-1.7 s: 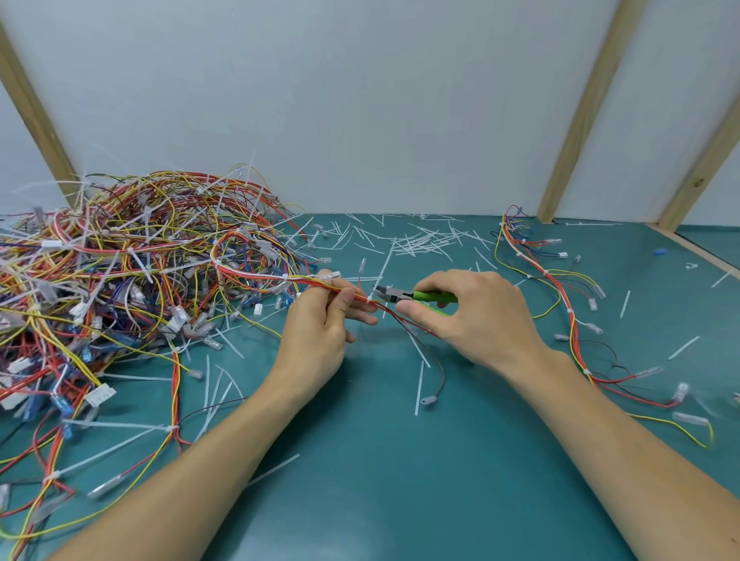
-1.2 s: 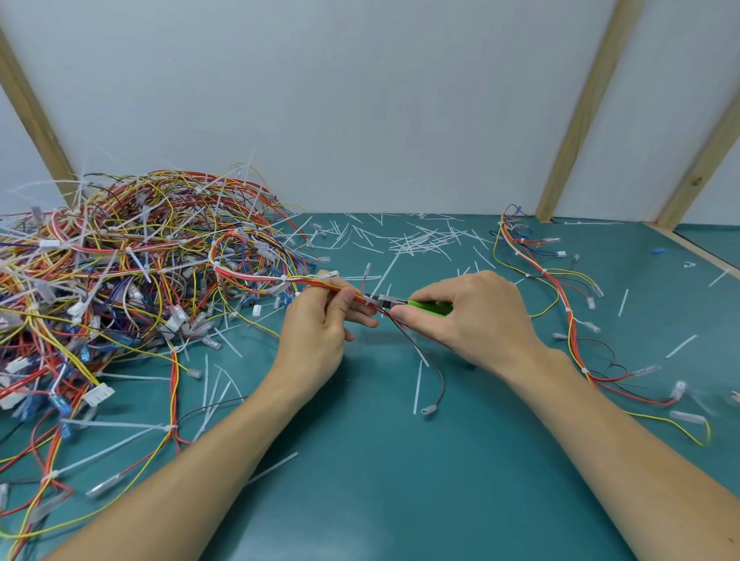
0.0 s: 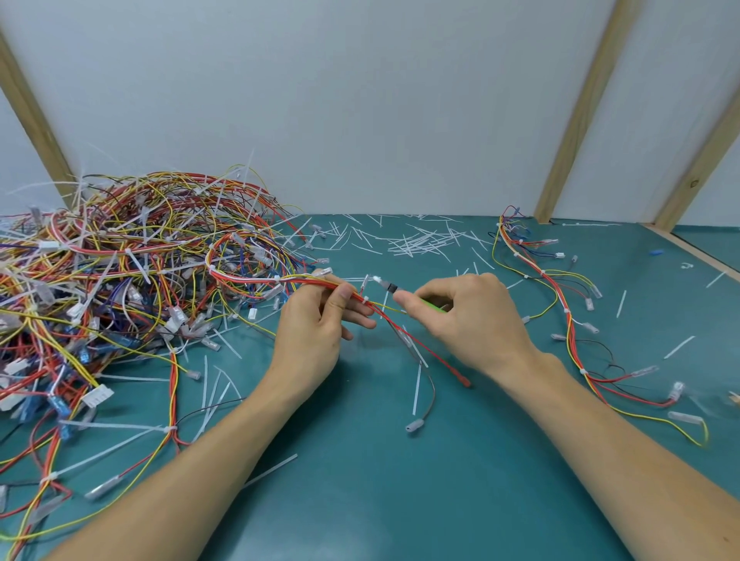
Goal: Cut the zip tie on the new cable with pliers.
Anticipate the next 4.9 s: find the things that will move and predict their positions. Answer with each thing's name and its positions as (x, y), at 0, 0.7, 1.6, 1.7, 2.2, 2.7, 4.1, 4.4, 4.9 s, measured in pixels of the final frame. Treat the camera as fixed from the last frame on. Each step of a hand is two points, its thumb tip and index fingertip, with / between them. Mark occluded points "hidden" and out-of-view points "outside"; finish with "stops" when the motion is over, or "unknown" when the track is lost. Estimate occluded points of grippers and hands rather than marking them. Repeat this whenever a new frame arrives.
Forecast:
green-handled cutting pliers: (423, 302) (455, 309) (518, 325) stops
red, yellow and white cable bundle: (291, 279) (291, 275) (298, 282) (298, 281) (305, 276) (298, 267) (352, 286) (375, 299) (416, 269)
left hand: (342, 283)/(354, 298) (342, 284)/(351, 304) (352, 284)/(362, 299) (353, 283)/(366, 292) (360, 282)/(364, 297) (347, 278)/(352, 292) (340, 277)/(352, 285) (365, 287)/(375, 295) (320, 269)/(339, 271)
right hand: (398, 290)/(412, 313) (434, 296)/(445, 290) (413, 276)/(411, 295) (413, 272)/(395, 287) (419, 265)/(378, 300) (437, 251)/(390, 308) (442, 275)/(433, 263) (392, 302)/(387, 291) (446, 269)/(440, 276)

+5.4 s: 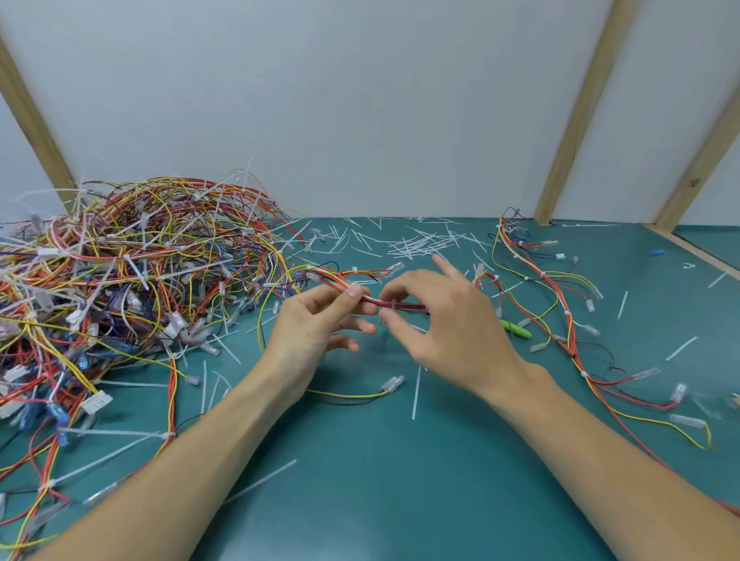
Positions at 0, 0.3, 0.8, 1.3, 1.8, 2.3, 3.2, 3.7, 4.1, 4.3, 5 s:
red, yellow and white cable bundle: (399, 305) (399, 291) (386, 313) (397, 316) (397, 319) (386, 316) (474, 277) (476, 273) (455, 269) (412, 269) (399, 280)
left hand: (360, 287)/(369, 297) (332, 274)/(348, 284) (335, 274)/(338, 275) (367, 293)/(368, 282) (354, 282)/(362, 283) (361, 292)/(371, 268) (288, 250)/(310, 262) (283, 272)/(254, 267) (366, 310)/(353, 259) (402, 333)/(376, 254) (276, 243)/(291, 247)
right hand: (388, 304)/(389, 301) (413, 292)/(411, 292) (388, 316)/(390, 307) (405, 292)/(420, 275) (401, 297)/(404, 294) (388, 297)/(395, 289) (490, 239)/(490, 243) (494, 238)/(492, 248) (456, 252)/(457, 237) (414, 279)/(407, 233) (447, 278)/(453, 273)

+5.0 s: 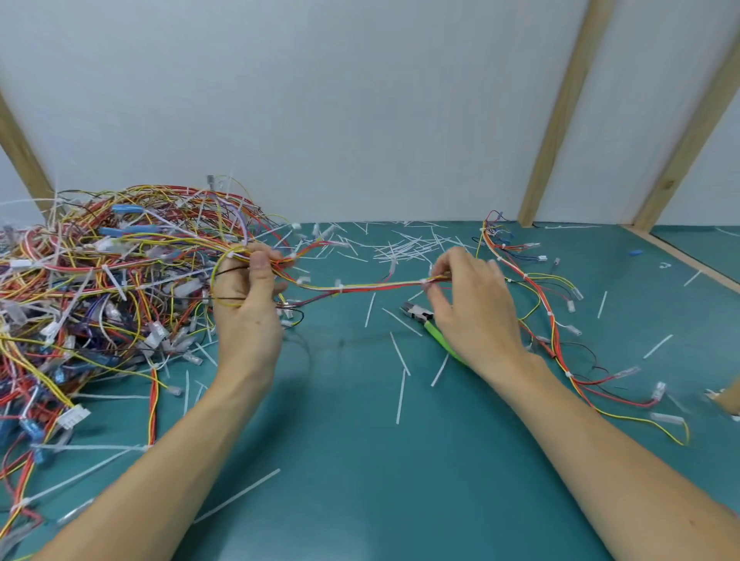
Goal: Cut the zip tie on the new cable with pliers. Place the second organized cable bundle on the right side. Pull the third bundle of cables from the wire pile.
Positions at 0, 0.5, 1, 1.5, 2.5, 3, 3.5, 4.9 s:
red, yellow and white cable bundle: (382, 286) (334, 301) (394, 388) (388, 407) (488, 279) (580, 299) (561, 365) (537, 274)
left hand: (258, 251)/(272, 255) (204, 240)/(217, 247) (336, 293)/(352, 310) (322, 298)/(340, 287) (515, 308)/(516, 313) (577, 367)/(604, 335) (369, 296)/(379, 278) (127, 192)/(94, 203)
right hand: (430, 282)/(436, 278) (394, 312)/(391, 331) (433, 274)/(435, 266) (408, 281)/(418, 272) (487, 123)/(478, 133) (559, 215)/(538, 212) (506, 270)/(509, 263) (314, 272)/(302, 275)

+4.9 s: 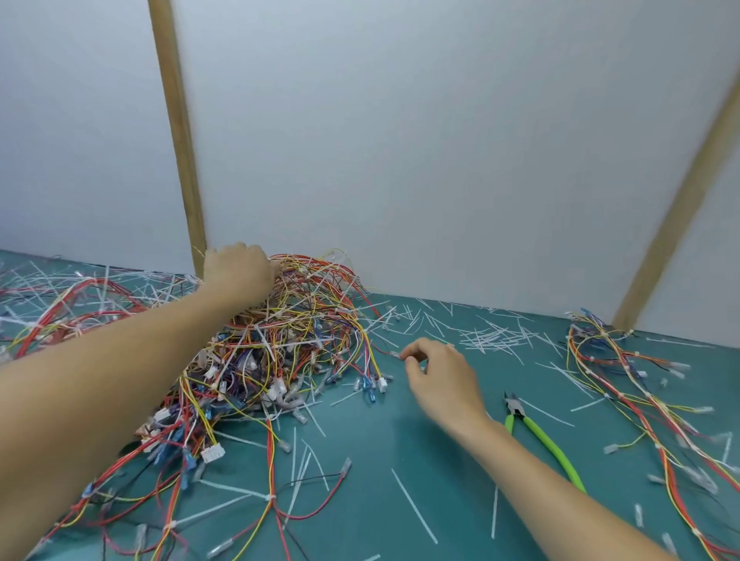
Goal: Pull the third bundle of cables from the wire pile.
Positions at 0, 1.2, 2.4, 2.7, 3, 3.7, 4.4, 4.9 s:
tangled pile of multicolored wires: (237, 364) (237, 364) (237, 364) (237, 364) (237, 364) (237, 364) (204, 367) (192, 353)
left hand: (274, 263)/(248, 268) (295, 273)/(321, 262) (287, 230)/(278, 220) (297, 255)/(282, 255) (338, 231)/(320, 237) (278, 270)/(296, 267) (269, 293)/(271, 302) (266, 249)/(261, 253)
right hand: (414, 354)/(401, 356) (386, 379)/(382, 372) (378, 381)/(381, 386) (375, 375)/(382, 385) (379, 371)/(384, 383) (335, 303)/(335, 263) (291, 222)/(299, 244) (299, 200)/(297, 219)

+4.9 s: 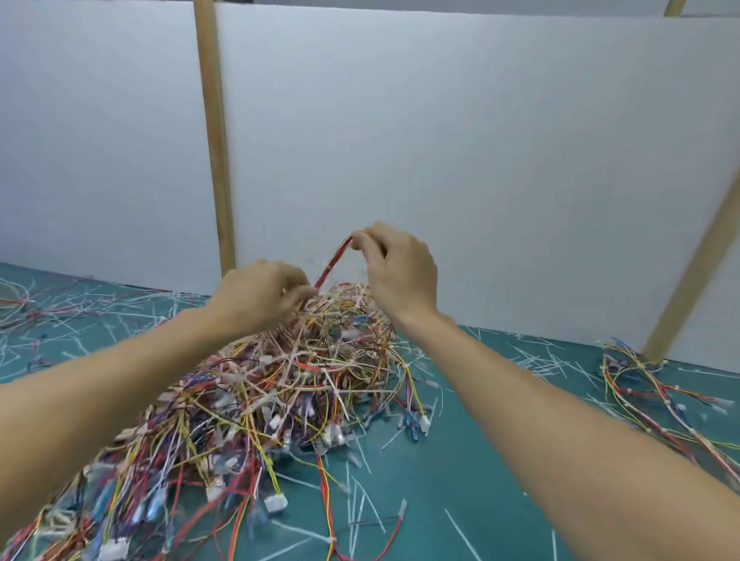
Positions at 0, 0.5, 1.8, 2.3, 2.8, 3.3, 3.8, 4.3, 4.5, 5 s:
red and black cable bundle: hidden hidden hidden hidden (315, 255) (307, 274) (402, 133) (479, 241) (482, 239) (432, 337)
left hand: (317, 283)/(309, 286) (279, 242)/(274, 257) (250, 261)/(255, 276) (228, 344)/(200, 342) (325, 216)/(307, 231) (280, 258)/(288, 274) (339, 93)/(359, 94) (413, 293)/(395, 311) (423, 276)/(393, 293) (433, 300)/(423, 301)
right hand: (354, 237)/(349, 255) (360, 259)/(370, 277) (385, 306)/(397, 252) (280, 389)/(277, 375) (284, 278)/(276, 289) (320, 355)/(325, 367) (418, 260)/(413, 240) (585, 222)/(581, 240) (584, 199)/(577, 231) (448, 304)/(449, 260)

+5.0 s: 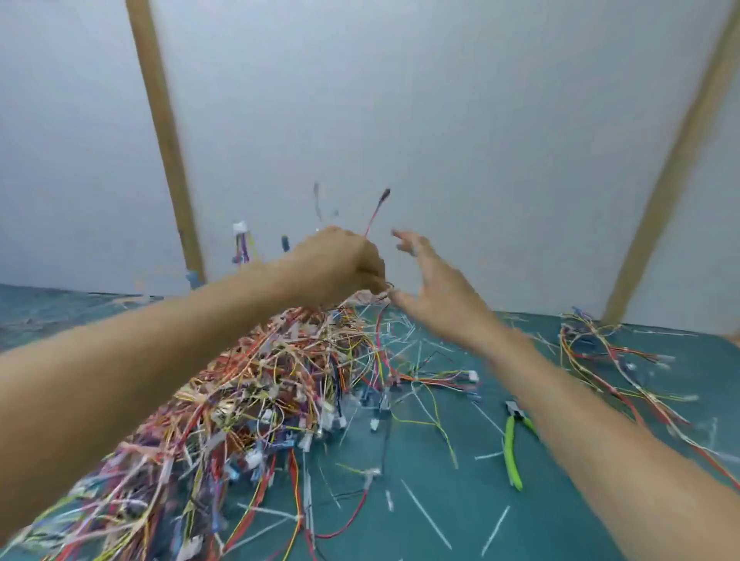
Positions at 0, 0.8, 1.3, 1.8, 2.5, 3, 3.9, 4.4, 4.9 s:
red and black cable bundle: (380, 318) (393, 350) (426, 338) (424, 333) (424, 340) (431, 341) (491, 354) (489, 389) (497, 434)
left hand: (378, 282)/(371, 285) (263, 345)/(272, 242) (194, 239)/(180, 251) (216, 269)/(219, 246) (372, 317)/(342, 320) (373, 310)/(346, 315) (264, 229)/(249, 233) (293, 212)/(289, 206) (388, 405)/(407, 367)
right hand: (395, 285)/(394, 243) (389, 269)/(388, 308) (408, 272)/(408, 298) (405, 240)/(400, 276) (418, 307)/(425, 294) (416, 308)/(426, 333) (531, 289)/(513, 292) (494, 380)/(507, 352) (434, 376)/(445, 382)

